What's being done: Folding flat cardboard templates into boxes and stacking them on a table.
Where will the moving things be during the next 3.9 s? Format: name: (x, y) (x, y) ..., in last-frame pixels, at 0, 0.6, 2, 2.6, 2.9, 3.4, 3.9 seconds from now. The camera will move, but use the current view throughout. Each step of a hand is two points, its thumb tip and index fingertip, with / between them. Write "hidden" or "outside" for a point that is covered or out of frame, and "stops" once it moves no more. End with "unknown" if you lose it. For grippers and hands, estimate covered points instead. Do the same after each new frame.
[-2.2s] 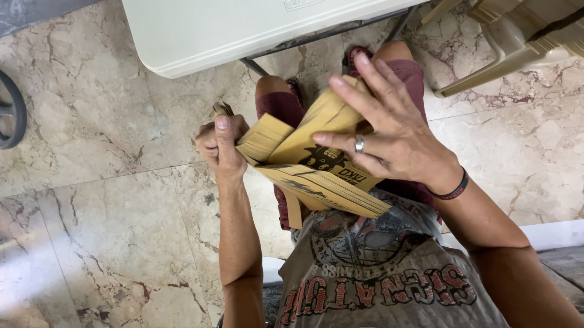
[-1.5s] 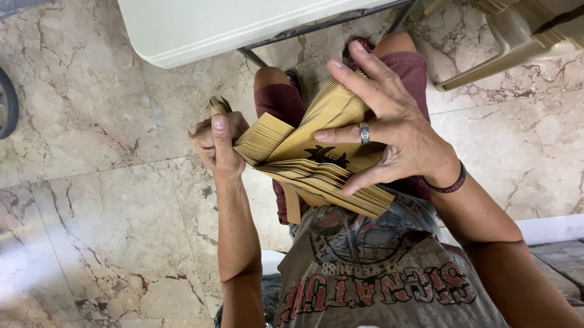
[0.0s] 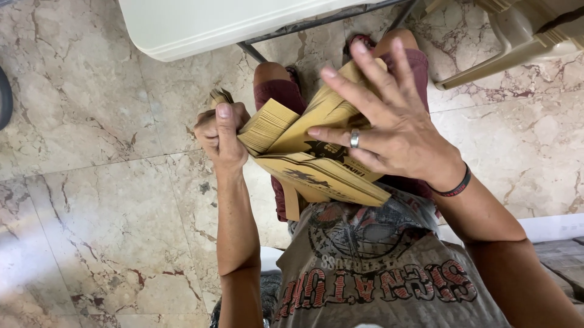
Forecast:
right hand: (334, 132)/(308, 128) (330, 193)/(311, 142) (335, 190)/(306, 136) (334, 194)/(307, 140) (334, 192)/(306, 141) (325, 145)/(309, 132) (335, 200)/(307, 142)

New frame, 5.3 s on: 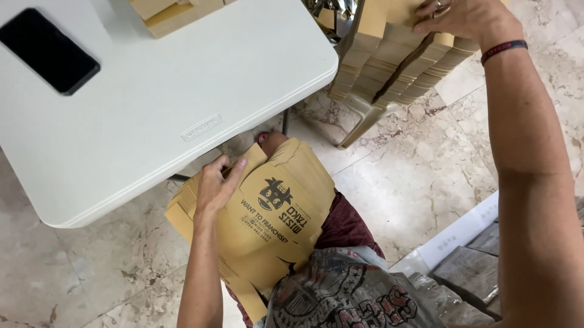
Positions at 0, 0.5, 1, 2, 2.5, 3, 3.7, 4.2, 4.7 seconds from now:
bundle of flat cardboard box templates: (255, 219) (253, 218) (238, 277) (246, 248) (180, 204) outside (196, 2) outside (183, 1)
single flat cardboard box template: (411, 14) (341, 105) (260, 211) (250, 246) hidden hidden hidden hidden hidden
left hand: (243, 166)/(234, 178) (241, 148)/(238, 173) (220, 147)/(232, 167) (233, 240)/(224, 217) (131, 253)/(118, 216) (177, 82)/(147, 58) (172, 91)/(128, 63) (172, 80)/(140, 69) (163, 87)/(149, 97)

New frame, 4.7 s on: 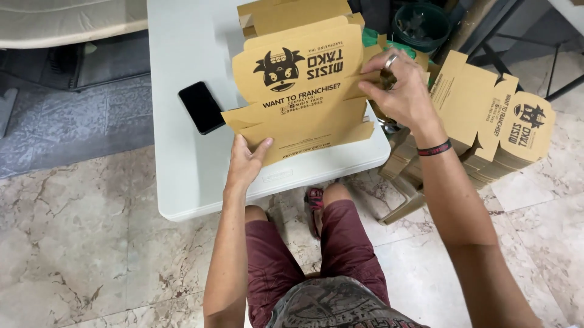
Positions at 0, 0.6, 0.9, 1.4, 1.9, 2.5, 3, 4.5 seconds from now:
bundle of flat cardboard box templates: (299, 96) (306, 101) (312, 96) (317, 94) (314, 98) (307, 102) (306, 103) (301, 99)
left hand: (269, 139)/(257, 143) (277, 142)/(262, 130) (281, 146)/(262, 130) (275, 155)/(260, 130) (271, 160)/(254, 131) (267, 149)/(249, 133) (239, 118)/(238, 109) (261, 150)/(249, 131)
right hand: (360, 85)/(364, 74) (371, 75)/(378, 77) (389, 70)/(394, 71) (383, 86)/(390, 76) (353, 120)/(363, 98) (354, 120)/(364, 98) (358, 121)/(363, 107) (357, 124)/(358, 106)

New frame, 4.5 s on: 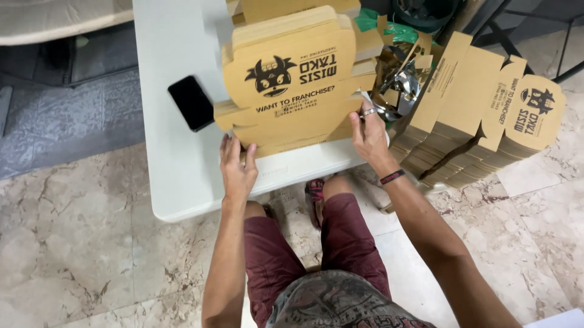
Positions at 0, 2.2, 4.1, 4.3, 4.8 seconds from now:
bundle of flat cardboard box templates: (292, 91) hidden (290, 9) stops
bundle of flat cardboard box templates: hidden hidden (483, 104) (503, 80) (380, 101)
right hand: (352, 115)/(354, 96) (331, 74)/(333, 83) (556, 87)/(553, 93) (578, 52)/(579, 60) (377, 61)/(389, 60)

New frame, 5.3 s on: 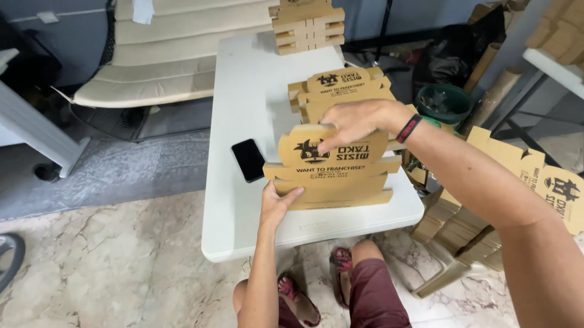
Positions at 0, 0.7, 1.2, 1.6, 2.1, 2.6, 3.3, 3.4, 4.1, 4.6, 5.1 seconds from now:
bundle of flat cardboard box templates: (330, 169) (326, 163) (325, 167) (328, 175) (295, 255) (299, 326) outside outside outside outside outside
left hand: (306, 192)/(294, 177) (300, 189)/(288, 184) (298, 186)/(287, 176) (284, 194)/(260, 178) (279, 267)/(269, 272) (261, 313)/(257, 299) (291, 263)/(288, 263) (283, 267)/(287, 289) (270, 294)/(267, 326) (255, 295)/outside (236, 308)/outside
right hand: (317, 145)/(325, 140) (447, 49)/(418, 95) (321, 160)/(356, 134) (318, 177)/(341, 163) (325, 249)/(350, 253) (325, 274)/(327, 247) (297, 299)/(327, 299) (296, 307)/(328, 305) outside/(321, 318) outside/(305, 324) outside

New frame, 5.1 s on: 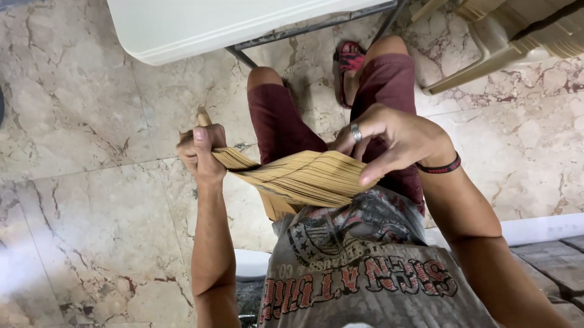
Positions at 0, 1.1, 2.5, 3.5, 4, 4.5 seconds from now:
bundle of flat cardboard box templates: (294, 178) (292, 175) (294, 167) (294, 164) stops
left hand: (199, 129)/(220, 162) (196, 136)/(215, 165) (198, 128)/(220, 159) (206, 126)/(208, 157) (213, 123)/(211, 155) (210, 127)/(212, 158)
right hand: (360, 189)/(327, 162) (349, 168)/(325, 144) (337, 181)/(314, 146) (338, 133)/(335, 150) (344, 133)/(337, 146) (349, 136)/(311, 137)

